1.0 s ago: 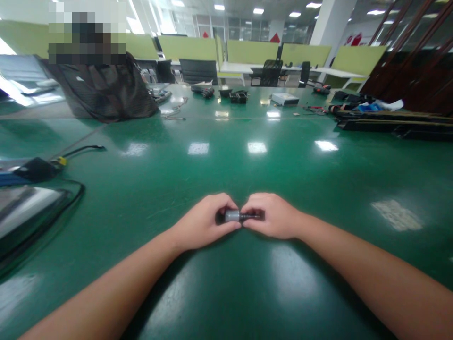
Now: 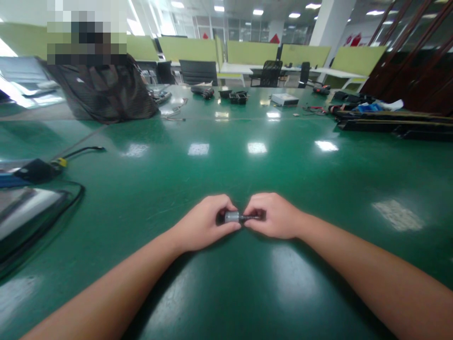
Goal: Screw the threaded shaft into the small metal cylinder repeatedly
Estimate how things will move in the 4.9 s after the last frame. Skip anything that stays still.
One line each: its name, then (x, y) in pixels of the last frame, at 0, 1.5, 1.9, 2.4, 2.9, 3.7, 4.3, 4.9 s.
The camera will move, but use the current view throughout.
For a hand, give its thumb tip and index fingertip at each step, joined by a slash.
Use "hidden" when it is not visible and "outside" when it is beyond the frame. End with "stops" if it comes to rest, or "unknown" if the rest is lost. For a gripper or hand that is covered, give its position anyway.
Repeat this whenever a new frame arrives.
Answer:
right hand: (248, 224)/(246, 221) (250, 224)/(242, 219) (247, 223)/(242, 221) (248, 224)/(245, 221) (253, 223)/(248, 223) (261, 223)/(258, 219) (247, 223)/(239, 218) (246, 223)/(239, 221)

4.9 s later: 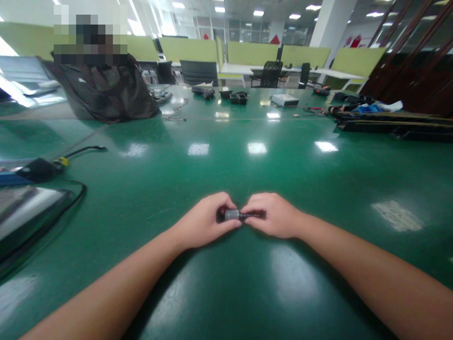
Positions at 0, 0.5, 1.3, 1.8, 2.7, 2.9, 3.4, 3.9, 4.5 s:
right hand: (247, 221)/(240, 219) (251, 220)/(244, 219) (259, 218)/(257, 216) (265, 215)/(264, 213) (251, 220)/(246, 216) (248, 217)/(240, 214) (248, 220)/(242, 217) (249, 220)/(243, 220) (248, 221)/(247, 218)

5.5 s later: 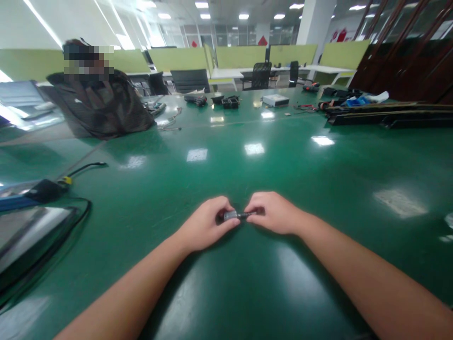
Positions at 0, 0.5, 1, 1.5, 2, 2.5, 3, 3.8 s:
right hand: (248, 217)/(245, 216) (256, 210)/(253, 209) (261, 211)/(259, 210) (251, 217)/(245, 213) (248, 215)/(242, 214) (247, 214)/(240, 212) (250, 215)/(244, 214) (260, 211)/(259, 210)

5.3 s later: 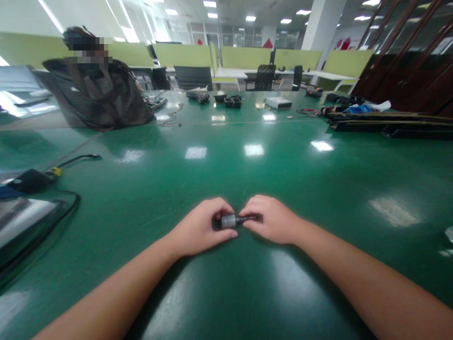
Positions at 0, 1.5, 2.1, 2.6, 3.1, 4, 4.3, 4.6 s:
right hand: (245, 224)/(239, 221) (246, 225)/(243, 222) (252, 224)/(250, 222) (262, 221)/(260, 219) (240, 228)/(238, 224) stops

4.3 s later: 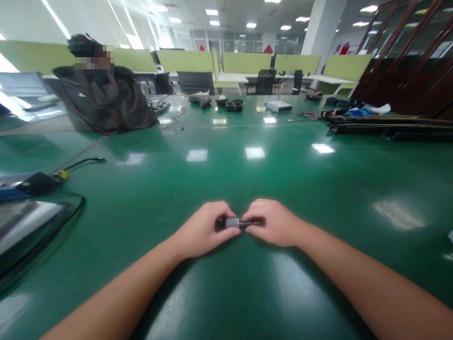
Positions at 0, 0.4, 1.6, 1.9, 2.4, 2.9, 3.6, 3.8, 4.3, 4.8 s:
right hand: (247, 229)/(242, 227) (248, 229)/(242, 227) (250, 231)/(247, 228) (252, 230)/(250, 228) (256, 228)/(254, 225) (259, 225)/(258, 222) (256, 223)/(255, 221) (247, 229)/(243, 224) (249, 227)/(243, 225) (250, 226)/(245, 224)

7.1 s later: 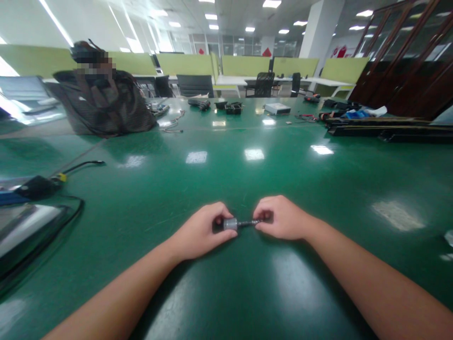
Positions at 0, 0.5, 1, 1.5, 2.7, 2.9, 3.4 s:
right hand: (258, 226)/(256, 224) (266, 222)/(264, 220) (242, 228)/(241, 226) (246, 228)/(241, 225) (245, 229)/(242, 227) stops

